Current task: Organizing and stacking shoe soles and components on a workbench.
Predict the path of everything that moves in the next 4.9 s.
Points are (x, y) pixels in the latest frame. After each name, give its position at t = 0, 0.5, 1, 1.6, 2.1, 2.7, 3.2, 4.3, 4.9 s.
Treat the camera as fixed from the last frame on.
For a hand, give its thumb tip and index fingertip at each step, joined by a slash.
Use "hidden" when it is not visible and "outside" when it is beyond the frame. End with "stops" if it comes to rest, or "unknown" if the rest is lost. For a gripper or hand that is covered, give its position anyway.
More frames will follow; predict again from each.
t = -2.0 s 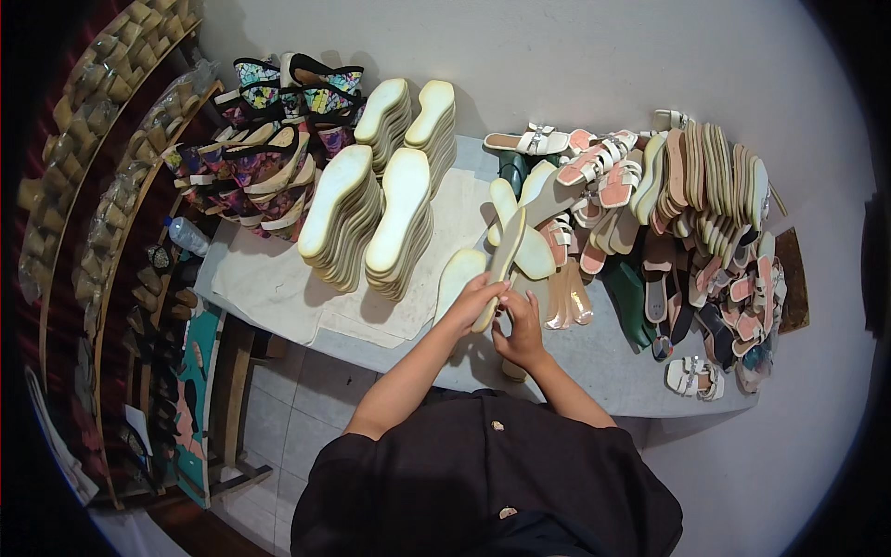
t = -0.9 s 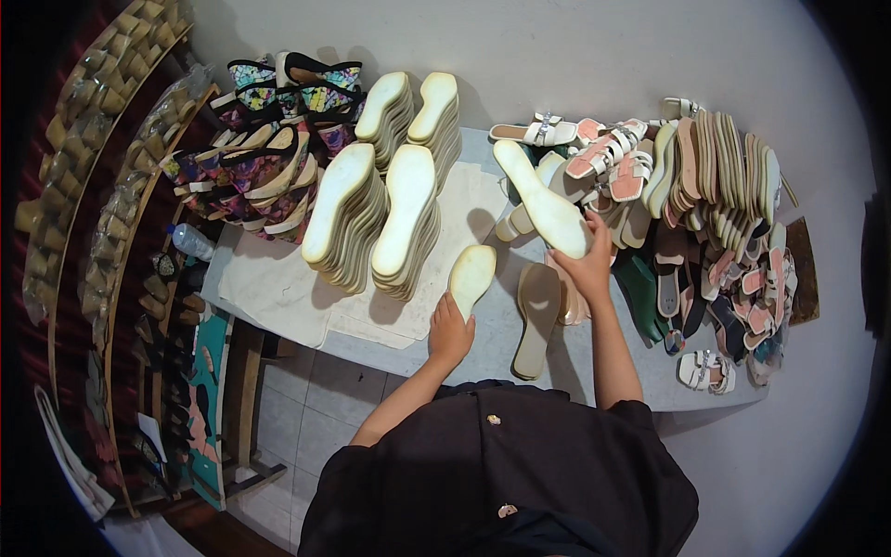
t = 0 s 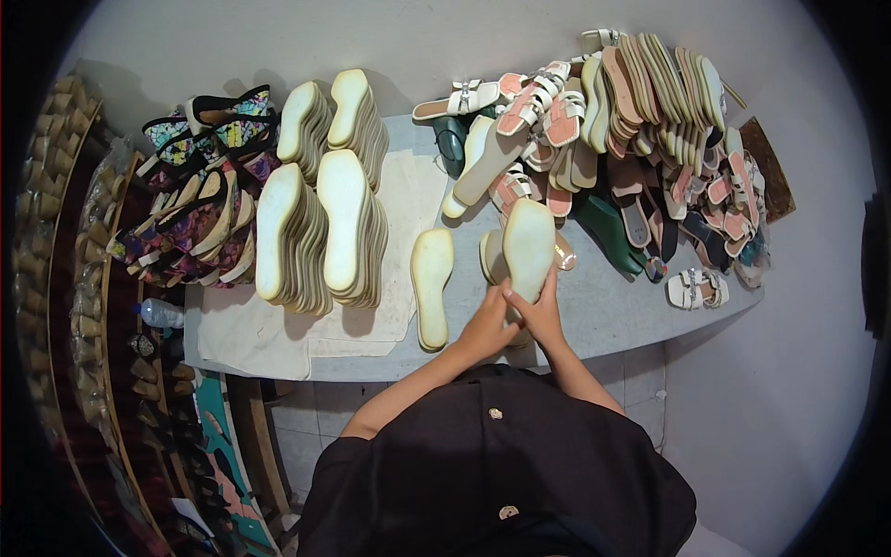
cream shoe sole: (528, 258) (511, 272) (509, 283) (510, 283) (504, 287) (508, 289) (508, 289) (508, 289) hidden
white shoe sole: (473, 153) (473, 153) (473, 153) (473, 153) (473, 153) (464, 173) (483, 174) (429, 271) (432, 285)
white sole with tan underside: (487, 170) (487, 170) (487, 170) (487, 170) (487, 170) (502, 166) (581, 239) (471, 247) (512, 287)
left hand: (521, 321)/(505, 280) (460, 294)/(445, 262) (496, 262)/(484, 254) (503, 274)/(484, 256) (491, 270)/(470, 250) (454, 236)/(441, 218) (462, 221)/(449, 200) (461, 293)/(454, 276) (444, 312)/(408, 281)
right hand: (514, 292)/(544, 256) (508, 295)/(540, 264) (513, 278)/(533, 257) (513, 283)/(536, 258) (505, 258)/(529, 233) (506, 201)/(499, 204) (560, 297)/(556, 287) (521, 312)/(542, 292) (522, 298)/(534, 276)

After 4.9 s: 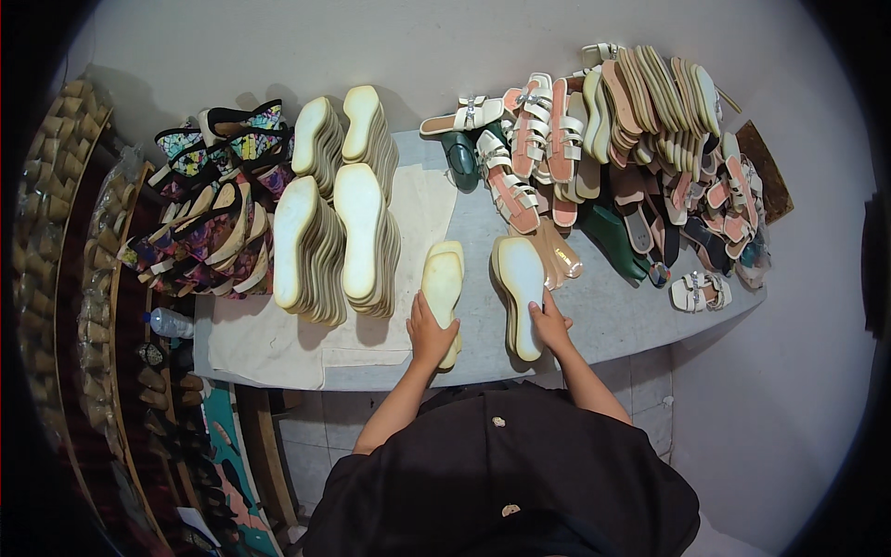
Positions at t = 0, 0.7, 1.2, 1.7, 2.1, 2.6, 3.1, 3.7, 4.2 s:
white shoe sole: (443, 295) (441, 290) (462, 291) stops
tan sole with yellow mark: hidden hidden hidden hidden (688, 83) (573, 183) (556, 256) (466, 272) (397, 297)
white shoe sole: (707, 99) (707, 99) (707, 99) (697, 89) (715, 94) (612, 198) (586, 256) (546, 251) (451, 290)
left hand: (454, 322)/(419, 292) (453, 313)/(419, 287) (476, 291)/(445, 261) (536, 312)/(530, 278) (534, 307)/(526, 274) (543, 264)/(529, 236) (557, 276)/(540, 252) (485, 287)/(490, 286) (416, 327)/(404, 320)
right hand: (530, 305)/(541, 284) (527, 306)/(540, 280) (590, 197)/(610, 174) (693, 100)/(721, 105) (693, 121)/(715, 118) (602, 265)/(628, 230) (586, 317)/(607, 285) (551, 313)/(556, 281) (466, 343)/(477, 303)

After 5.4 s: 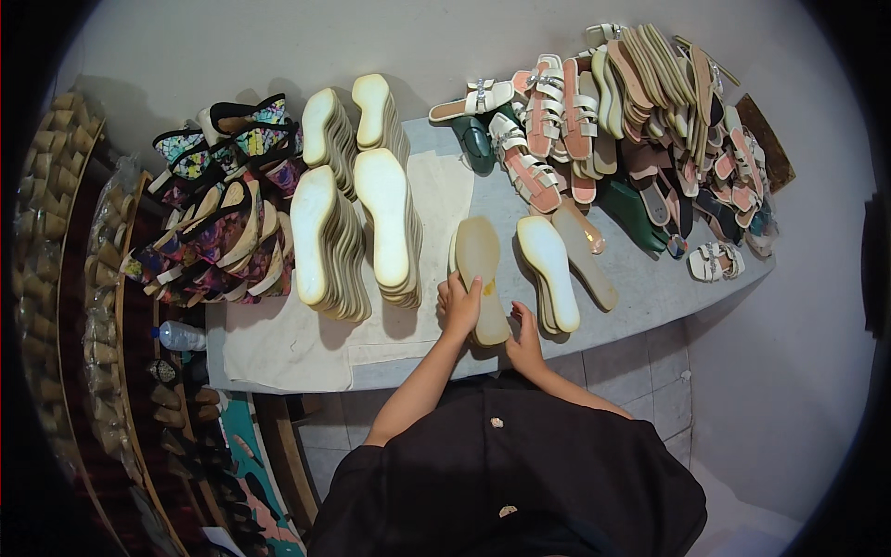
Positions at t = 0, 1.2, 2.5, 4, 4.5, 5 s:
white sole with tan underside: (550, 272) (550, 272) (550, 272) (546, 266) (535, 268) (566, 285)
tan sole with yellow mark: (482, 278) (475, 287) (502, 298) (498, 311) (389, 376) (286, 360)
left hand: (478, 283)/(454, 273) (472, 290)/(439, 281) (492, 340)/(484, 263) (499, 312)/(466, 315) (404, 381)/(372, 392) (290, 349)/(280, 369)
right hand: (499, 332)/(516, 301) (488, 329)/(523, 284) (487, 338)/(494, 292) (553, 294)/(569, 276) (538, 293)/(563, 277) (554, 328)/(567, 304)

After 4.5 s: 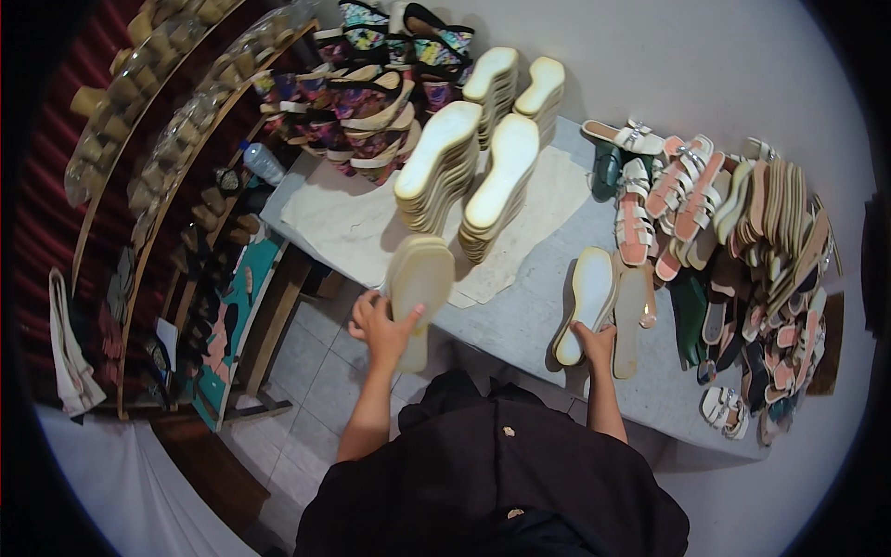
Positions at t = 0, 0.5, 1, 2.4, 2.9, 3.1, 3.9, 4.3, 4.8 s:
white sole with tan underside: (588, 304) (598, 329) (405, 282) (376, 244) (363, 226) (363, 225) (350, 222) stops
tan sole with yellow mark: (419, 295) (345, 234) (333, 217) (318, 208) (329, 209) stops
left hand: (424, 312)/(392, 304) (350, 228)/(328, 240) (342, 214)/(318, 215) (334, 241)/(315, 210) (338, 253)/(328, 216) (339, 252)/(330, 215) (341, 245)/(334, 215) (355, 256)/(353, 234) (450, 300)/(455, 287)
right hand: (576, 324)/(604, 327) (570, 355)/(593, 347) (421, 336)/(449, 299) (376, 249)/(394, 266) (362, 230)/(392, 253) (365, 230)/(399, 242) (355, 254)/(382, 235) (543, 316)/(550, 308) (597, 342)/(618, 347)

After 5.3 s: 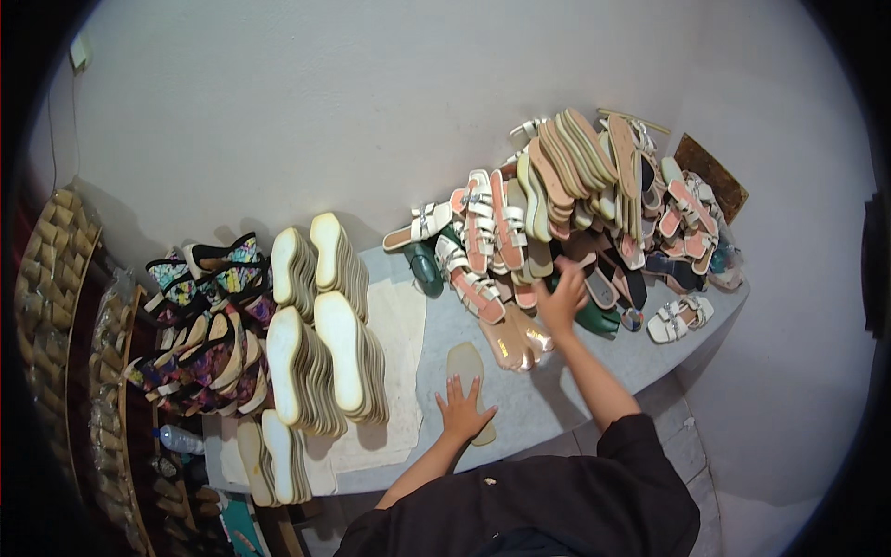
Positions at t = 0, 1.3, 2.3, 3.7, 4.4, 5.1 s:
tan shoe sole: (468, 390) (454, 374) (454, 374) hidden hidden hidden
dark tan shoe sole: hidden (629, 131) (506, 379) (454, 377) stops
cream shoe sole: hidden (641, 127) (559, 341) (544, 340) (509, 382) hidden
white shoe sole: hidden (650, 126) (530, 358) (530, 358) (547, 357) (503, 371)
left hand: (494, 409)/(475, 378) (474, 393)/(459, 369) (505, 381)/(496, 376) (466, 384)/(423, 371) (466, 385)/(428, 363) (466, 390)/(432, 362)
right hand: (539, 286)/(563, 263) (632, 162)/(634, 158) (558, 383)/(577, 358) (536, 372)/(559, 344) (558, 379)/(574, 353) (505, 396)/(524, 363)

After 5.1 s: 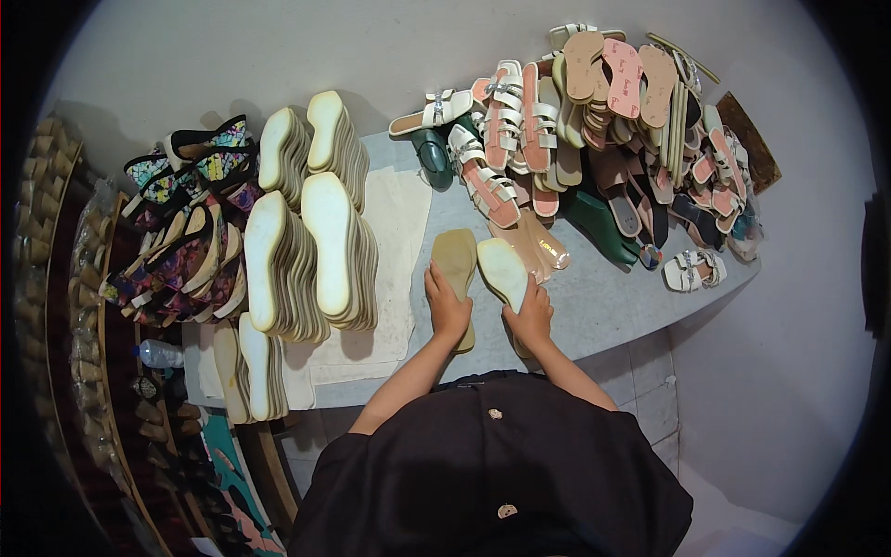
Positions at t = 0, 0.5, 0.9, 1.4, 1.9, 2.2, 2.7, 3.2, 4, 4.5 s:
cream sole with beige top: (657, 84) (657, 84) (655, 85) (639, 75) (463, 218) (446, 275) (448, 274) (453, 272) hidden hidden
pink printed sole with tan underside: (622, 77) (622, 77) (622, 77) (622, 77) (622, 77) (622, 77) (619, 77) (639, 80) (453, 268) (454, 268)
left hand: (465, 298)/(431, 263) (468, 300)/(442, 271) (479, 290)/(453, 261) (503, 269)/(490, 252) (487, 255)/(477, 247) (446, 296)/(426, 283) (461, 306)/(424, 280) (464, 305)/(432, 280) (460, 297)/(425, 272) (464, 295)/(428, 274)
right hand: (506, 311)/(531, 277) (500, 310)/(521, 274) (634, 122)/(669, 123) (635, 107)/(639, 104) (524, 309)/(515, 269) (572, 232)/(578, 200) (596, 108)/(624, 88) (668, 141)/(658, 130) (525, 250)/(523, 238) (579, 96)/(602, 95)

